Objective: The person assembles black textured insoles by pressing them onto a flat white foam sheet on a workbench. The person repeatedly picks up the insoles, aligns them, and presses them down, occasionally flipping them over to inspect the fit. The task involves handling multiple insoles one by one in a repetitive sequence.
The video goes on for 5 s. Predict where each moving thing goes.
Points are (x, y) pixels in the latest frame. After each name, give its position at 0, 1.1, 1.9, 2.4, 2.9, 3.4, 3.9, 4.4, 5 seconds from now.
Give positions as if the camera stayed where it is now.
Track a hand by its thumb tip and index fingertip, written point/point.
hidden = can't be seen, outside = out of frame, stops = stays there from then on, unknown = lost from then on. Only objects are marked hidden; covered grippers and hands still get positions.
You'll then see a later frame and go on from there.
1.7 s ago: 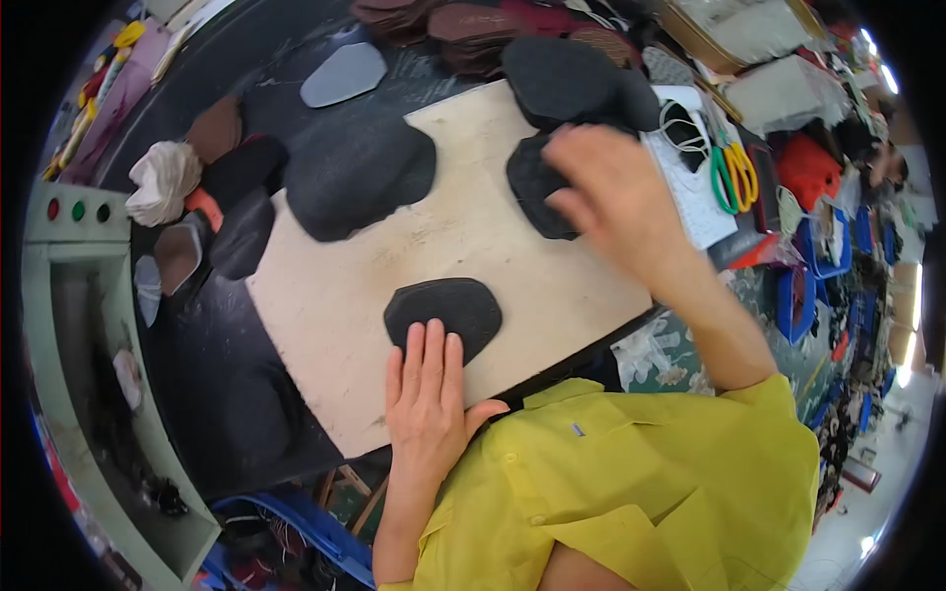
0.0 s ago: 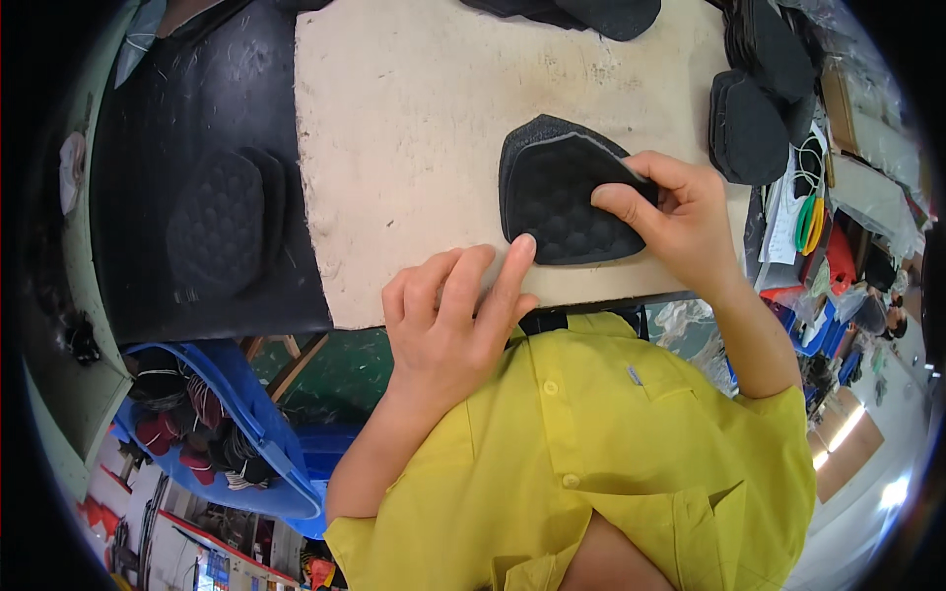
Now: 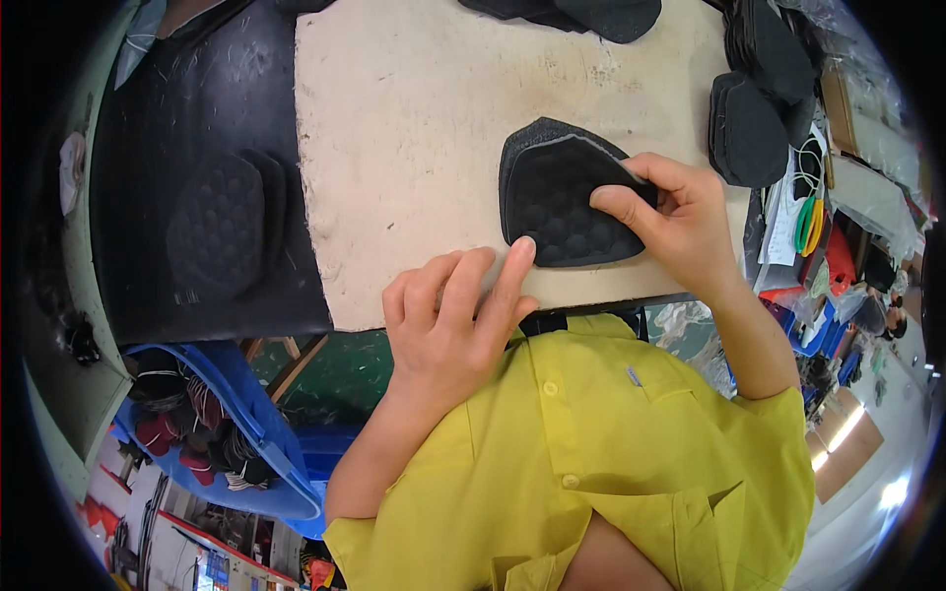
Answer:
black quilted insole pad: (573, 202) (542, 216) (220, 257) (226, 228) stops
black quilted insole pad: (751, 131) (751, 131) (751, 131) (743, 133) (638, 209) (580, 200) (574, 201) (561, 201) (568, 281)
plain black fabric piece: hidden hidden (542, 190) (542, 190) (542, 190) (542, 190) (542, 190) (542, 190) (581, 264)
left hand: (529, 292)/(520, 247) (525, 243)/(520, 183) (208, 301)/(195, 283) (327, 248)/(321, 234) (472, 287)/(480, 276) (489, 285)/(505, 261) (515, 282)/(516, 243) (538, 236)/(559, 198) (512, 301)/(518, 275)
right hand: (595, 195)/(598, 185) (611, 225)/(637, 216) (755, 152)/(780, 127) (755, 140)/(777, 116) (682, 198)/(686, 176) (599, 185)/(600, 177) (590, 186)/(600, 175) (607, 192)/(623, 193) (621, 287)/(658, 277)

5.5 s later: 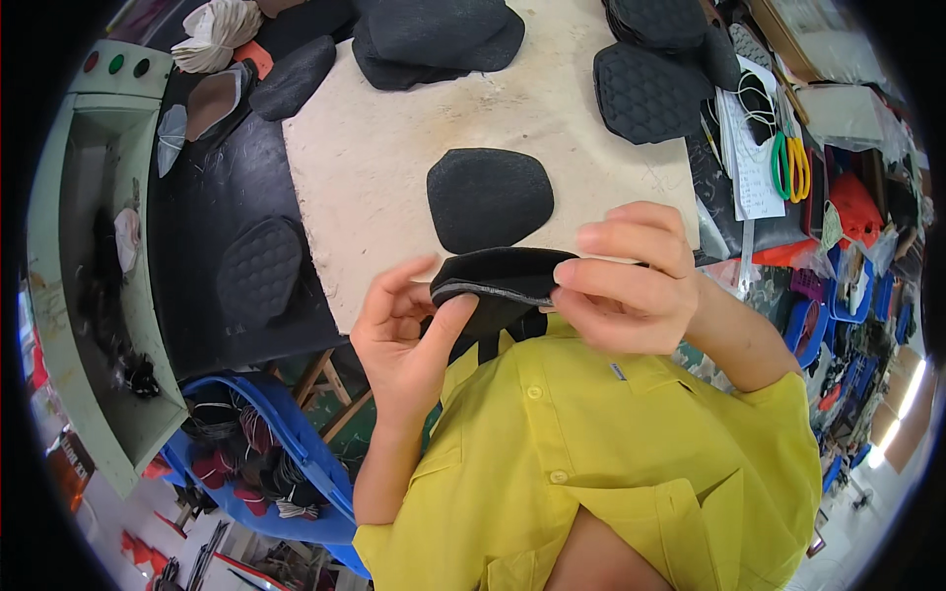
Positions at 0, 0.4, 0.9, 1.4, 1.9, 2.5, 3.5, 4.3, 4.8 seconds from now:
black quilted insole pad: (500, 293) (518, 305) (427, 327) (259, 260) hidden hidden hidden hidden hidden
plain black fabric piece: (500, 264) (504, 287) (430, 314) hidden hidden hidden hidden hidden hidden
left hand: (463, 300)/(435, 261) (469, 321)/(461, 318) (414, 363)/(401, 358) (236, 275)/(205, 271) (617, 210)/(639, 165) (622, 215)/(631, 173) (804, 326)/(801, 320) (826, 370)/(824, 364) (842, 426)/(841, 422)
right hand: (569, 287)/(580, 303) (579, 354)/(565, 309) (491, 327)/(458, 243) (631, 190)/(638, 182) (639, 201)/(651, 195) (660, 357)/(664, 348) (723, 473)/(717, 473) (794, 462)/(792, 461) (804, 462)/(803, 461)

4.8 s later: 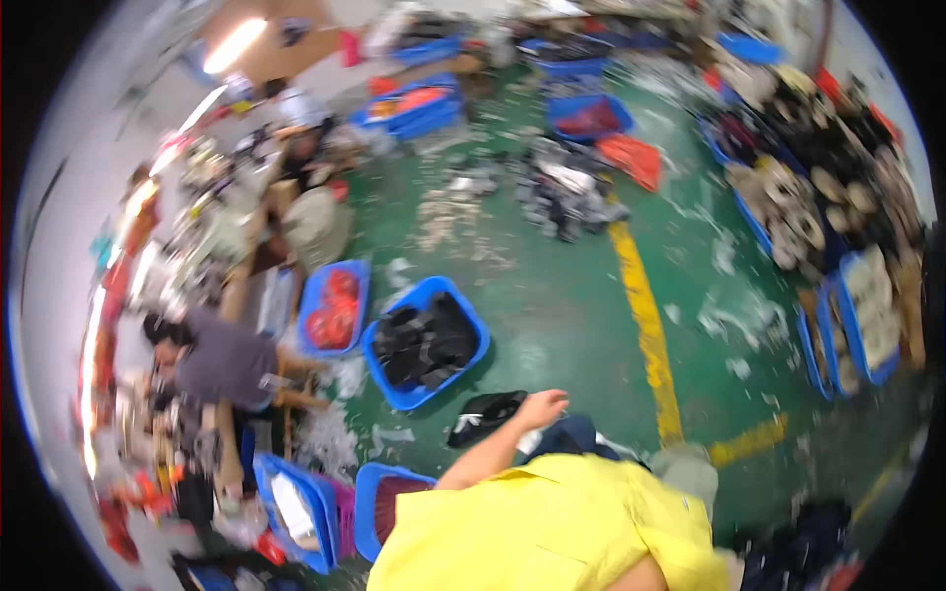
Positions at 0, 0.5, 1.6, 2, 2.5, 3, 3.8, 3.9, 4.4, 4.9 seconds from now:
left hand: (557, 406)/(556, 396) (605, 260)/(600, 267) (625, 61)/(623, 64) (614, 58)/(612, 62) (606, 25)/(604, 29) (629, 28)/(627, 32) (664, 54)/(664, 58) (671, 59)/(672, 62) (682, 75)/(685, 79) (715, 114)/(714, 113)
right hand: (679, 470)/(676, 475) (730, 322)/(730, 332) (708, 121)/(711, 125) (663, 29)/(663, 32) (631, 24)/(632, 26) (605, 10)/(607, 10) (619, 33)/(620, 35) (627, 38)/(624, 40) (606, 57)/(609, 55) (633, 110)/(632, 113)

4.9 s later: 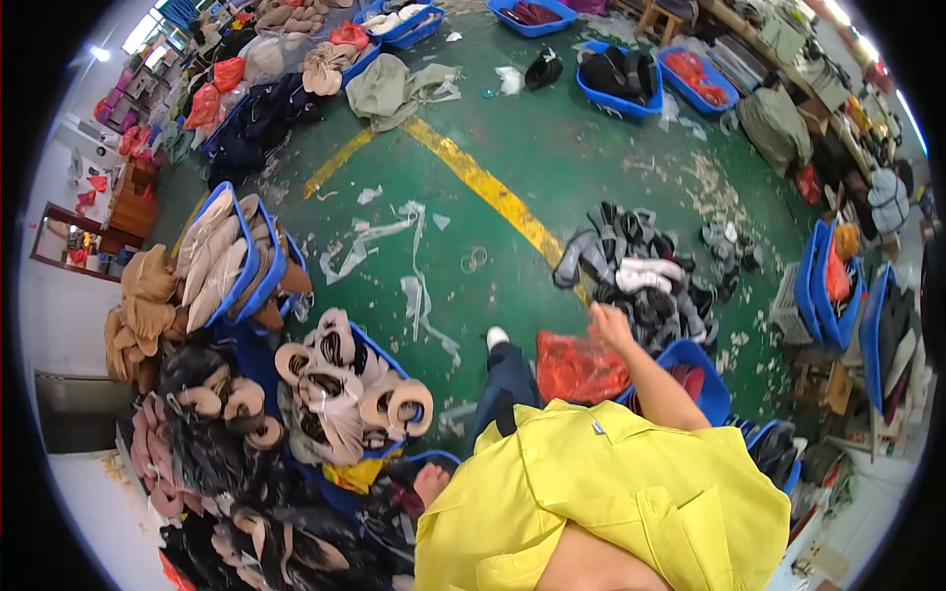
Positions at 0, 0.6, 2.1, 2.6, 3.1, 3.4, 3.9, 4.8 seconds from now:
left hand: (440, 454)/(442, 457) outside outside outside outside outside outside outside
right hand: (605, 308)/(605, 320) (598, 126)/(604, 136) outside outside outside stops

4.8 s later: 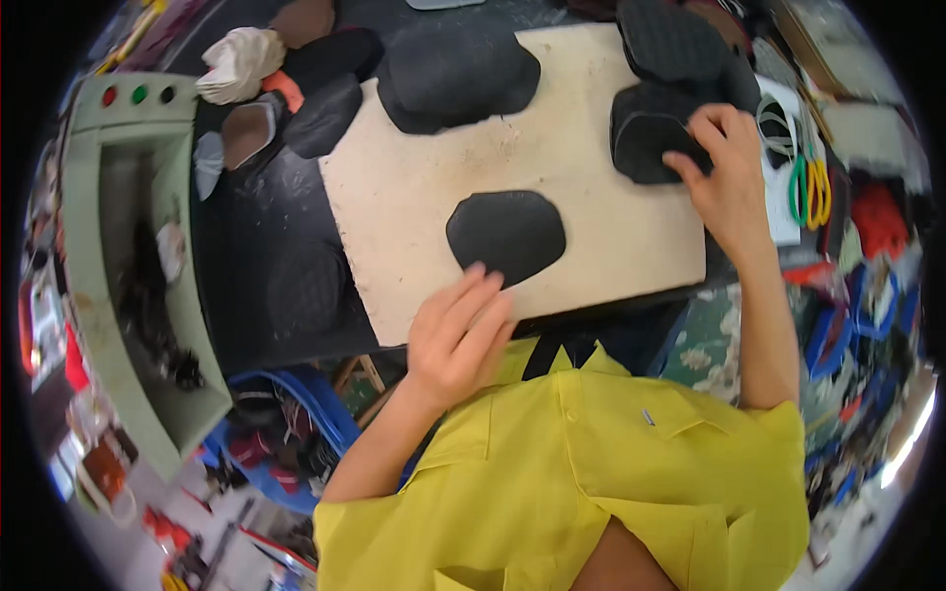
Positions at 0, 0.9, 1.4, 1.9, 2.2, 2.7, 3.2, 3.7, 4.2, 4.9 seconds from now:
black quilted insole pad: (659, 133) (657, 226) (525, 253) (531, 252) (529, 254) (531, 260) (532, 268) (506, 355) (317, 282) (317, 282)
black quilted insole pad: hidden (651, 138) (651, 138) (651, 138) (651, 138) (651, 138) (651, 138) (651, 138) (660, 131) (590, 221)
plain black fabric piece: (506, 236) (506, 236) (506, 236) (506, 236) (506, 236) (506, 236) (506, 236) (516, 337) hidden hidden
left hand: (495, 316)/(498, 291) (497, 325)/(485, 299) (497, 318)/(485, 311) (499, 318)/(489, 309) (519, 321)/(505, 295) (518, 285)/(518, 261) (508, 290)/(512, 253) (472, 345)/(481, 334) (400, 300)/(384, 293) (548, 328)/(539, 301)
right hand: (678, 156)/(688, 128) (683, 234)/(683, 216) (546, 243)/(555, 236) (561, 240)/(568, 232) (557, 248)/(563, 239) (551, 269)/(556, 248) (559, 250)/(578, 244) (555, 334)/(545, 330) (676, 130)/(689, 90) (626, 215)/(626, 199)

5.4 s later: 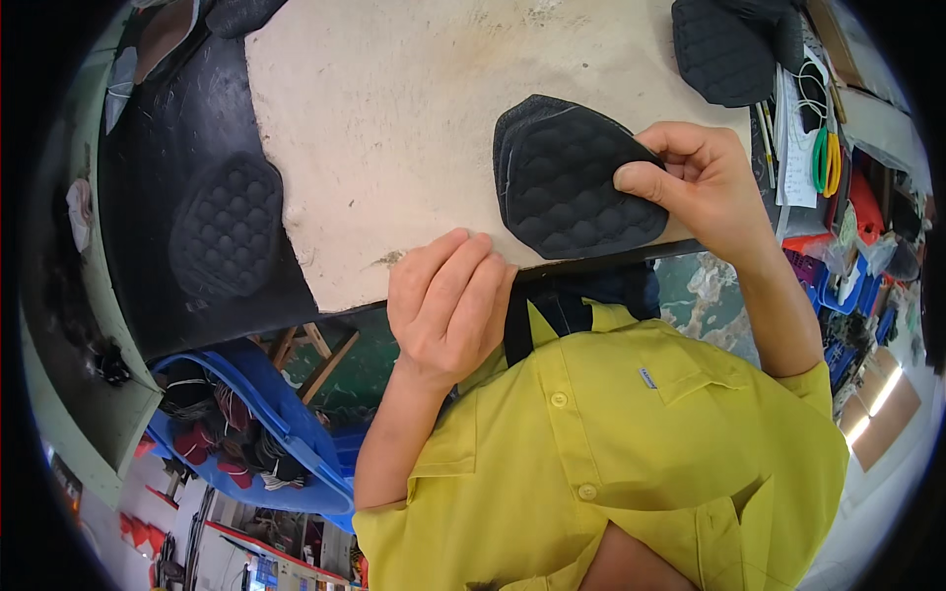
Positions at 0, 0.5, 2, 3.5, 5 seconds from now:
black quilted insole pad: (582, 183) (579, 185) (576, 280) (206, 236) (206, 236)
black quilted insole pad: (723, 53) (723, 53) (723, 53) (683, 153) (564, 182)
plain black fabric piece: (523, 115) (523, 115) (608, 266) hidden hidden
left hand: (495, 260)/(496, 254) (494, 270)/(523, 232) (523, 297)/(543, 283) (186, 254)/(149, 257) (534, 226)/(561, 182)
right hand: (619, 175)/(612, 168) (606, 185)/(611, 173) (622, 288)/(642, 265) (706, 147)/(702, 126) (613, 177)/(630, 173)

